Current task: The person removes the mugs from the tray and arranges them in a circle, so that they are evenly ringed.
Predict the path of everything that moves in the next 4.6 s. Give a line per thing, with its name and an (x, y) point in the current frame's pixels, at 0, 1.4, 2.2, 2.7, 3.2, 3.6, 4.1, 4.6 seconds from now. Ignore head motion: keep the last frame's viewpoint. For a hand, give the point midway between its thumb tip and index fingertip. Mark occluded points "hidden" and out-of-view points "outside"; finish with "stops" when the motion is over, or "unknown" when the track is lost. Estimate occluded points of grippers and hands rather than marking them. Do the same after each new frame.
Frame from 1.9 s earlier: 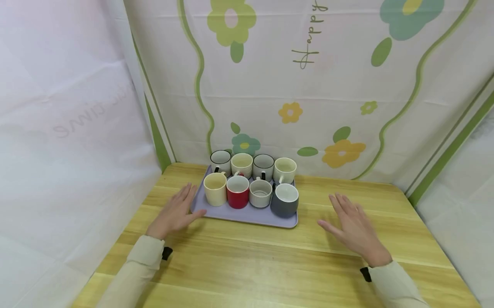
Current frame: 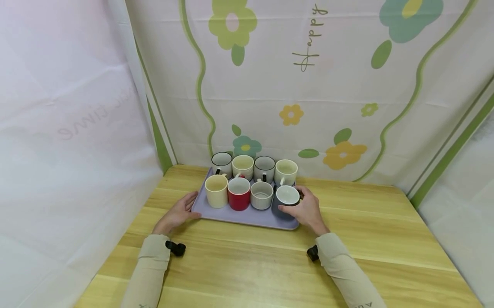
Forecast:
dark gray mug: (286, 202) (341, 190) (356, 188) stops
right hand: (287, 199) (345, 186) (359, 186) (357, 187) (357, 187) (359, 179) (326, 180) (286, 191)

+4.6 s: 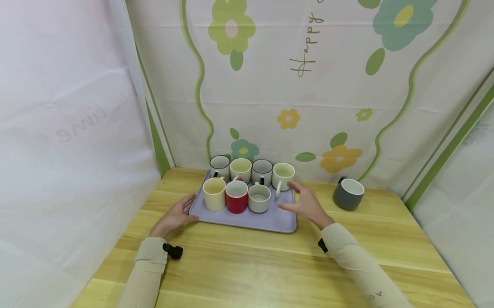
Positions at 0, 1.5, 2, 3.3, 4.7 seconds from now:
short off-white mug: (259, 198) (259, 198) (262, 201) (325, 206) (331, 204)
right hand: (283, 194) (258, 196) (260, 200) (326, 205) (339, 209)

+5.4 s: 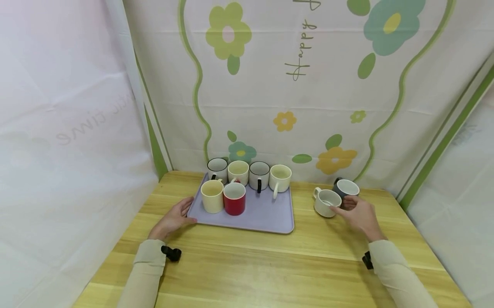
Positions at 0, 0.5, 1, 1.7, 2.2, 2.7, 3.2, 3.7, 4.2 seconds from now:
red mug: (235, 198) (235, 198) (235, 198) (235, 198) (234, 198) (235, 199) (250, 212) (300, 230) (369, 222)
right hand: (339, 205) (322, 195) (270, 193) (234, 196) (230, 195) (230, 197) (246, 211) (298, 226) (370, 218)

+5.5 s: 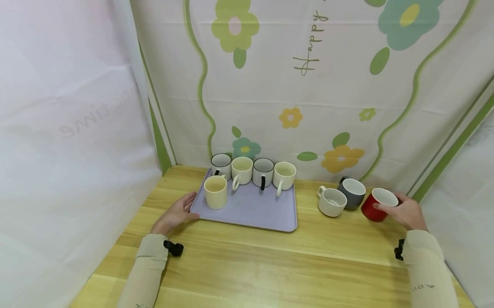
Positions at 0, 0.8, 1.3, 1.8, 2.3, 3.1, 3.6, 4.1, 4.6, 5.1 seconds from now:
pale yellow mug: (216, 192) (216, 192) (216, 192) (216, 192) (216, 192) (215, 192) (216, 194) (227, 201) (260, 210) (331, 233)
right hand: (387, 201) (384, 194) (352, 177) (284, 178) (230, 188) (212, 186) (214, 187) (223, 197) (258, 205) (333, 223)

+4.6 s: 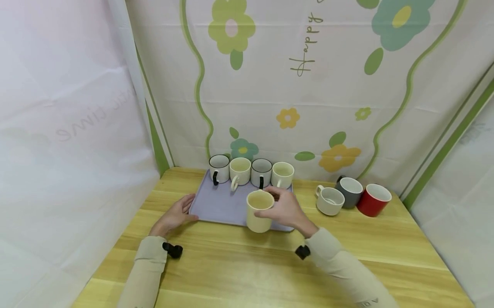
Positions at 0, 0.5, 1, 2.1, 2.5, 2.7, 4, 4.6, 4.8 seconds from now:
pale yellow mug: (259, 210) (330, 231) (393, 235) (396, 218) stops
right hand: (257, 205) (331, 222) (402, 228) (406, 214) (405, 214) (405, 212) (284, 188) (277, 184) (278, 184)

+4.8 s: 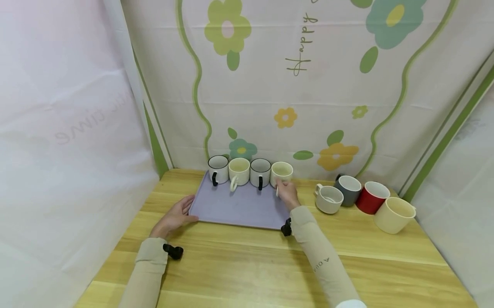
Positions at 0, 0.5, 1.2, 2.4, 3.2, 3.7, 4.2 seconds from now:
cream mug with large handle: (282, 175) (282, 180) (293, 200) (397, 236) (400, 238) stops
right hand: (277, 183) (286, 185) (313, 206) (432, 243) (433, 245) (431, 243) (415, 217)

